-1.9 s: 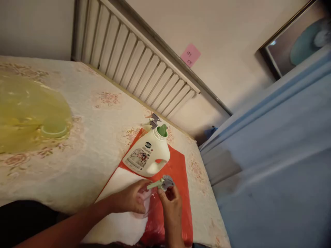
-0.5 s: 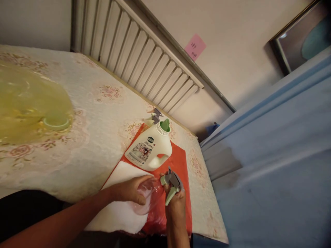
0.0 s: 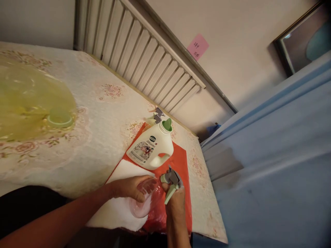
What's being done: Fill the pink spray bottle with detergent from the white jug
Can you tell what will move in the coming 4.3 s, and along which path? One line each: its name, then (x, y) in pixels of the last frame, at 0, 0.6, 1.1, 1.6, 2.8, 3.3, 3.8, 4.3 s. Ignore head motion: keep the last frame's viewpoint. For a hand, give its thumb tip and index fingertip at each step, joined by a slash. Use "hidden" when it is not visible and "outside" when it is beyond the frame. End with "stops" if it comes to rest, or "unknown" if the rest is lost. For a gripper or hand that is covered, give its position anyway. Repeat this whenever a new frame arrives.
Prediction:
pink translucent spray bottle: (144, 198) (146, 195) (141, 180) (140, 178) (138, 185) (141, 175) (145, 156) (146, 156)
grey and green trigger spray head with tube: (172, 179) (217, 176) (178, 179) (168, 183) (163, 184) stops
white detergent jug with green spout: (152, 145) (152, 145) (152, 145) (152, 145) (147, 142) (178, 147) (189, 171) (189, 186)
left hand: (143, 207)/(157, 185) (142, 202)/(157, 183) (137, 185)/(153, 167) (136, 184)/(151, 165) (134, 193)/(149, 172) (138, 184)/(149, 164) (145, 165)/(145, 146) (144, 164)/(143, 145)
right hand: (162, 182)/(164, 176) (206, 171)/(210, 168) (179, 181)/(180, 182) (173, 177)/(175, 175) (156, 147)/(160, 148) (188, 149)/(193, 152) (199, 168)/(203, 171) (197, 179)/(194, 168)

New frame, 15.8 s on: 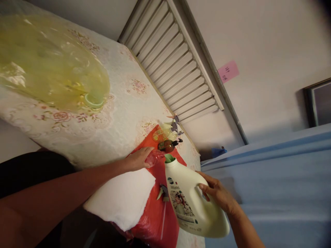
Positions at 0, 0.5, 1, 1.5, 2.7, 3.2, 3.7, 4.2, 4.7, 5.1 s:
pink translucent spray bottle: (154, 158) (153, 158) (153, 158) (153, 158) (154, 153) (149, 136) (140, 136) (150, 178) (167, 200) (166, 201)
grey and green trigger spray head with tube: (164, 190) (164, 190) (164, 190) (164, 190) (164, 190) (164, 190) (164, 190) (164, 190) (203, 203) (220, 211)
white detergent jug with green spout: (193, 197) (193, 197) (193, 197) (193, 198) (189, 171) (173, 156) (168, 153) stops
left hand: (152, 165)/(156, 149) (152, 165)/(156, 149) (152, 165)/(156, 149) (151, 165)/(155, 149) (151, 160)/(155, 146) (148, 144)/(148, 130) (142, 144)/(138, 127) (150, 190)/(149, 166) (163, 212)/(169, 187) (160, 212)/(168, 189)
right hand: (198, 183)/(192, 173) (198, 183)/(192, 173) (198, 183)/(193, 172) (198, 183)/(192, 173) (216, 171)/(206, 182) (198, 161)/(188, 164) (184, 162)/(179, 162) (167, 196)/(169, 197) (207, 210)/(204, 204) (224, 215)/(226, 207)

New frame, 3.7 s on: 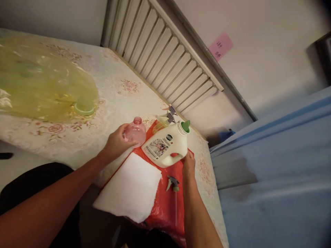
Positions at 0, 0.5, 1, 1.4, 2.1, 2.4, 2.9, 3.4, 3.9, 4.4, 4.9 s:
pink translucent spray bottle: (134, 134) (151, 172) (174, 190) (174, 191) stops
grey and green trigger spray head with tube: (173, 183) (173, 181) (213, 189) (231, 194) (205, 186) (198, 185) (190, 187) (189, 185) stops
left hand: (137, 141)/(131, 126) (152, 183)/(148, 161) (171, 201)/(174, 178) (170, 202)/(174, 180) stops
right hand: (186, 151)/(181, 152) (175, 186)/(177, 187) (216, 194)/(213, 188) (231, 196)/(233, 188) (204, 191)/(206, 183) (199, 192)/(200, 183) (191, 195)/(192, 186) (189, 193)/(190, 185) stops

